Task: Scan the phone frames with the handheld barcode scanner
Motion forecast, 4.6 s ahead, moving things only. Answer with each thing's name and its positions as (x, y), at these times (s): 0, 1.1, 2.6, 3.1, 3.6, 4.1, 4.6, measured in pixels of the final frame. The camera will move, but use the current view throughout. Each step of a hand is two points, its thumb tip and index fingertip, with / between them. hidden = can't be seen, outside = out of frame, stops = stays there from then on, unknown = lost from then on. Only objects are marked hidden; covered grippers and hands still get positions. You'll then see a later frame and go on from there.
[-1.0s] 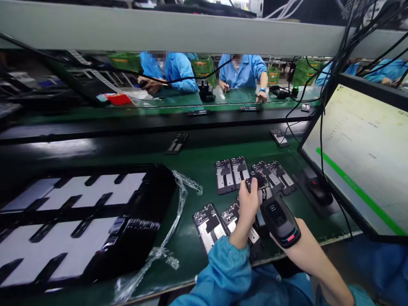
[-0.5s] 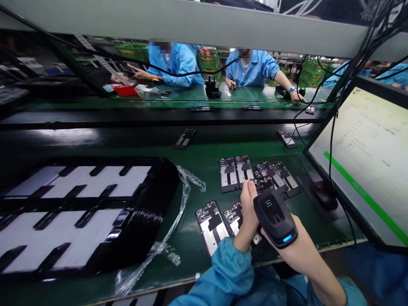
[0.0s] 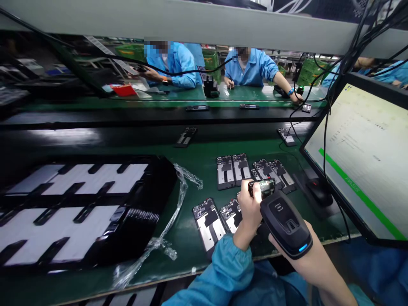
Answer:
black handheld barcode scanner: (285, 224) (314, 259) (318, 210) (314, 208) (309, 206) (306, 210) (316, 200)
black phone frame: (265, 190) (298, 193) (301, 235) (299, 225) (299, 225) (299, 225) (305, 233)
flat silver phone battery: hidden hidden hidden hidden hidden (283, 189) (299, 229)
left hand: (254, 184)/(256, 188) (287, 184)/(275, 176) (304, 200)/(292, 191) unknown
right hand: (274, 233)/(274, 227) (305, 269)/(311, 272) (307, 221)/(306, 214) unknown

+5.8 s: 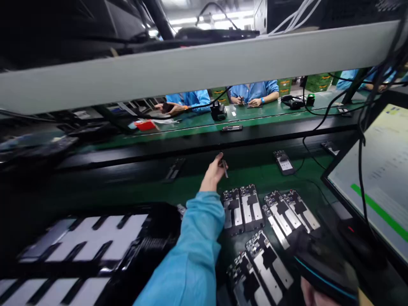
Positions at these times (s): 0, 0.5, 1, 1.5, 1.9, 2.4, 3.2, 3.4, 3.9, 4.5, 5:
black phone frame: (223, 166) (248, 198) (308, 274) (303, 263) (296, 252) (294, 264) (307, 286) (314, 281) (317, 267) (313, 260) (332, 280)

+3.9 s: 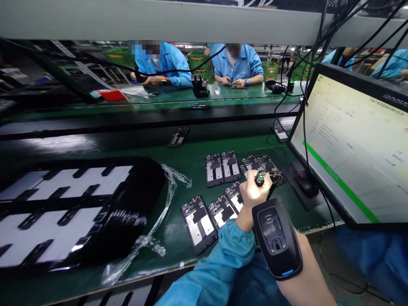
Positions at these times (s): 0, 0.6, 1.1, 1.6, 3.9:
black handheld barcode scanner: (277, 239) (279, 237) (294, 215) (301, 203) (286, 203)
black phone frame: (269, 181) (268, 179) (277, 182) (282, 208) (282, 225)
left hand: (265, 175)/(259, 176) (262, 172)/(255, 171) (268, 175)/(257, 172) (284, 202)/(270, 176) (248, 179)/(246, 167)
right hand: (267, 248)/(267, 243) (266, 246)/(264, 231) unknown

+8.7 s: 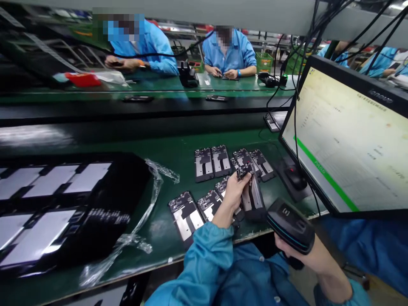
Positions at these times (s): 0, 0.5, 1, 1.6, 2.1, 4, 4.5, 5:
black handheld barcode scanner: (290, 225) (273, 210) (261, 200) (271, 205) (287, 216) hidden (277, 179) (278, 189)
black phone frame: (251, 192) (257, 188) (257, 180) (256, 182) (259, 186) (271, 206) (253, 127) (253, 127)
flat silver phone battery: (45, 234) (45, 234) (45, 234) (45, 234) (45, 234) (45, 234) (33, 228) (215, 177)
left hand: (249, 172)/(248, 172) (258, 172)/(255, 173) (249, 173)/(252, 181) (247, 175)/(246, 182) (250, 174)/(247, 175) (275, 180)/(272, 174) (74, 222)/(63, 221) (234, 167)/(233, 165)
right hand: (275, 242)/(274, 228) (265, 219)/(267, 216) (254, 213)/(253, 203) (256, 215)/(262, 212) (269, 228)/(277, 236) unknown

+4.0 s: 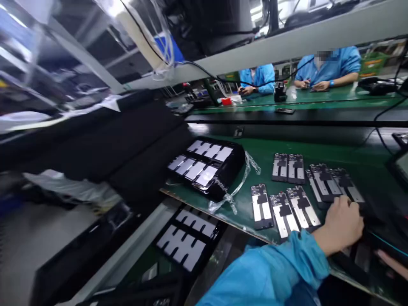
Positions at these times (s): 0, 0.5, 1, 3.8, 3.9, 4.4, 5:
black handheld barcode scanner: hidden (378, 223) (377, 237) outside (402, 275) (384, 265) (387, 265)
black phone frame: (351, 253) (363, 148) stops
black phone frame: (324, 182) (324, 182) (324, 182) hidden (311, 182) (328, 199) (326, 201)
flat silver phone battery: (206, 176) (205, 172) (294, 184) hidden hidden hidden hidden
left hand: (371, 222)/(365, 211) (217, 177)/(214, 174) (318, 183)/(316, 179) unknown

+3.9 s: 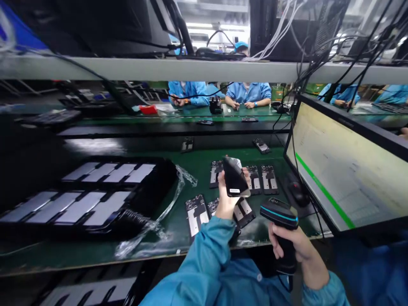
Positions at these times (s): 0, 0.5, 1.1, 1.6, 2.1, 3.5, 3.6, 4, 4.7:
black handheld barcode scanner: (279, 215) (271, 214) (273, 213) (273, 219) (268, 215) (272, 219) (275, 221) (284, 229) (297, 222)
black phone frame: (235, 177) (250, 187) (248, 189) (246, 192) (256, 196) (251, 194) (253, 195) (255, 197) (267, 203)
left hand: (230, 168)/(242, 168) (242, 177)/(254, 176) (242, 177)/(254, 175) (248, 180)/(252, 180) (257, 183)/(255, 187) (245, 183)/(244, 188) (246, 183)/(245, 188) (249, 186)/(247, 187) (264, 188)/(262, 189)
right hand: (274, 228)/(273, 238) (264, 228)/(267, 239) (266, 226)/(267, 236) (265, 234)/(263, 242) (256, 223)/(263, 220) (255, 230)/(265, 235) (257, 234)/(266, 239) (266, 241)/(271, 244) (281, 234)/(283, 239)

